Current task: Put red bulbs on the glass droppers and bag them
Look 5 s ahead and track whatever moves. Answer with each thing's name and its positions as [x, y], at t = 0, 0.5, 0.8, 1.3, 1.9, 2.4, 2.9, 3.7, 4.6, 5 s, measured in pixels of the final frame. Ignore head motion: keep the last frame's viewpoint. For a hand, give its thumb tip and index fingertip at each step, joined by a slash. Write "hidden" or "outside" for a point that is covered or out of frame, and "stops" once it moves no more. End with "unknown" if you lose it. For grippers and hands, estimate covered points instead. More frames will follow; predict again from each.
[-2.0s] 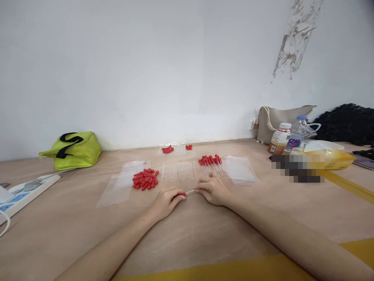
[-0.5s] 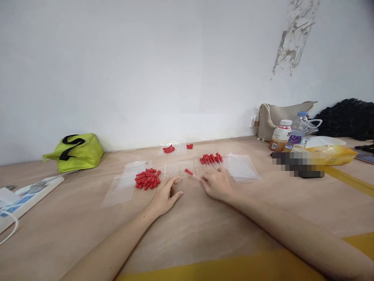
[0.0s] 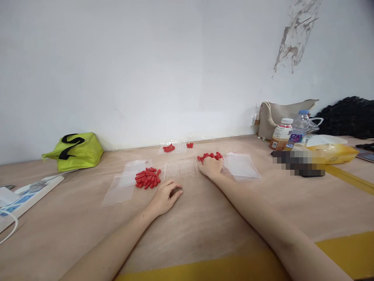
red rubber bulb: hidden hidden hidden hidden [157, 159] [176, 188] [181, 183] [183, 190] [183, 192] [197, 158]
glass dropper tube: hidden hidden hidden [201, 174] [202, 174] [196, 181] [193, 184] [193, 188] [194, 192] [205, 167]
left hand: [181, 191]/[183, 189] [181, 191]/[183, 189] [181, 191]/[183, 190] [158, 167]/[157, 167] [159, 156]/[160, 158] [184, 188]/[180, 187] [183, 185]/[185, 184] [185, 190]/[187, 193] [186, 193]/[186, 195] [183, 195]/[185, 188]
right hand: [201, 160]/[205, 166] [198, 163]/[200, 164] [198, 165]/[198, 166] [206, 176]/[208, 177] [207, 177]/[209, 179] [203, 183]/[199, 183] [200, 187]/[196, 186] [200, 188]/[194, 188] [196, 192]/[200, 194] [206, 168]/[206, 172]

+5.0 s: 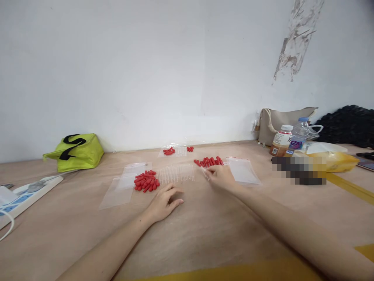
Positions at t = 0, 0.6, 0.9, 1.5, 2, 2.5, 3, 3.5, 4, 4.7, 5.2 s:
red rubber bulb: hidden hidden hidden hidden hidden hidden [178, 188] [182, 191] [181, 195] [183, 198] [183, 195]
glass dropper tube: hidden hidden hidden hidden [202, 182] [202, 182] [202, 181] [193, 189] [192, 194] [193, 197] [194, 196]
left hand: [182, 200]/[184, 192] [182, 198]/[185, 196] [182, 198]/[185, 196] [182, 198]/[185, 196] [156, 170]/[158, 171] unknown
right hand: [206, 172]/[206, 177] [204, 165]/[207, 163] [197, 169]/[199, 171] [196, 170]/[200, 173] [211, 183]/[206, 180] [210, 184]/[205, 182] [210, 183]/[204, 179] [200, 188]/[198, 189] [198, 193]/[195, 195] [196, 195]/[197, 201] [198, 194]/[201, 198]

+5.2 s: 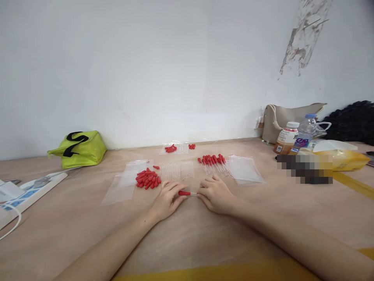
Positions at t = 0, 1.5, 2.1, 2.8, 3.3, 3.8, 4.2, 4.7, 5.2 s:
red rubber bulb: [184, 193] [200, 160] [200, 160] [199, 161] [199, 161] [199, 161] [199, 161] [199, 161] hidden
red rubber bulb: [156, 167] [156, 167] [163, 158] [183, 185] [184, 186] [185, 192] [184, 195] [183, 189] [200, 159]
glass dropper tube: hidden hidden [192, 171] [200, 181] [196, 184] [195, 191] [195, 194] [195, 190] [204, 167]
left hand: [185, 196]/[188, 189] [157, 165]/[158, 166] [165, 162]/[166, 162] [185, 190]/[184, 181] [187, 189]/[189, 185] [188, 193]/[191, 194] [189, 196]/[190, 199] [184, 193]/[184, 186] [183, 194]/[184, 193]
right hand: [200, 192]/[202, 196] [198, 170]/[198, 172] [195, 168]/[196, 166] [205, 183]/[199, 181] [201, 188]/[193, 185] [200, 192]/[192, 191] [197, 193]/[195, 197] [202, 189]/[202, 192] [202, 162]/[203, 167]

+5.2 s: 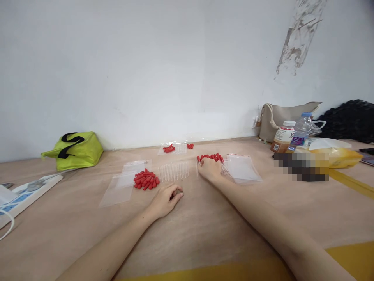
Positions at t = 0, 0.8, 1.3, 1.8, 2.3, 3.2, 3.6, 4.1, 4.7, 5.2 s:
red rubber bulb: hidden hidden hidden hidden [145, 169] [179, 187] [179, 186] [181, 191] [181, 194] [197, 159]
glass dropper tube: hidden hidden hidden [196, 168] [201, 175] [190, 183] [189, 186] [191, 189] [191, 193] [203, 167]
left hand: [182, 194]/[182, 193] [182, 193]/[183, 193] [183, 194]/[183, 194] [146, 167]/[143, 169] [147, 168]/[144, 170] [182, 189]/[183, 189] [182, 189]/[183, 189] [183, 192]/[185, 194] [185, 195]/[187, 197] [177, 193]/[180, 188]
right hand: [200, 162]/[202, 167] [197, 166]/[199, 166] [198, 167]/[200, 167] [200, 172]/[201, 172] [206, 181]/[206, 183] [198, 186]/[194, 186] [197, 188]/[192, 187] [198, 188]/[195, 190] [194, 192]/[196, 197] [201, 165]/[202, 165]

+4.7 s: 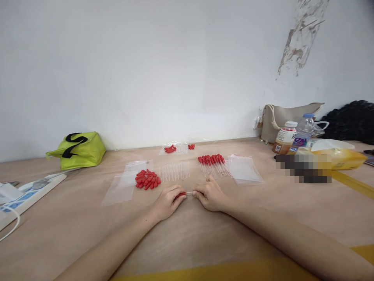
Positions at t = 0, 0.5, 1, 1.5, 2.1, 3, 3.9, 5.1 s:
red rubber bulb: [182, 194] [198, 159] [197, 161] hidden hidden hidden hidden hidden
glass dropper tube: [192, 193] [204, 167] hidden hidden hidden hidden hidden hidden
red rubber bulb: hidden hidden hidden hidden [154, 183] [182, 191] [184, 188] [187, 186]
glass dropper tube: hidden hidden hidden [188, 169] [194, 166] [197, 181] [194, 188] [198, 191]
left hand: [185, 195]/[187, 197] [178, 193]/[181, 188] [179, 193]/[182, 194] [178, 194]/[182, 194] [160, 182]/[158, 182] [185, 194]/[181, 193] [186, 190]/[188, 192] [179, 192]/[181, 183]
right hand: [194, 192]/[196, 197] [202, 166]/[203, 166] [199, 167]/[200, 165] [190, 168]/[192, 166] [195, 167]/[196, 170] [204, 185]/[198, 182] [200, 190]/[198, 191] [203, 190]/[204, 195]

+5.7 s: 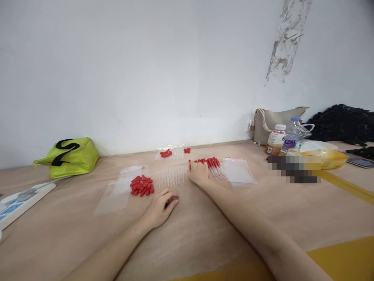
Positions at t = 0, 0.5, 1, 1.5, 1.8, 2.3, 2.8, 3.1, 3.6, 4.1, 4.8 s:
red rubber bulb: hidden hidden hidden [137, 176] [126, 167] [175, 190] [177, 192] [178, 198] [178, 203] [183, 191] [192, 163]
glass dropper tube: hidden hidden [185, 176] [195, 180] [196, 183] [192, 186] [187, 193] [189, 195] [189, 201] [193, 193] hidden
left hand: [177, 200]/[180, 198] [177, 200]/[179, 198] [164, 187]/[163, 191] [141, 176]/[138, 178] [135, 168]/[134, 168] [178, 194]/[174, 192] [179, 194]/[181, 194] [181, 199]/[184, 200] [184, 204]/[185, 206] [177, 201]/[180, 188] [178, 201]/[181, 200]
right hand: [191, 169]/[191, 168] [185, 173]/[188, 173] [188, 175]/[190, 176] [204, 185]/[204, 186] [205, 186]/[204, 188] [199, 189]/[197, 190] [195, 193]/[192, 196] [195, 193]/[191, 196] [195, 198]/[196, 204] [197, 193]/[199, 198] [195, 169]/[195, 168]

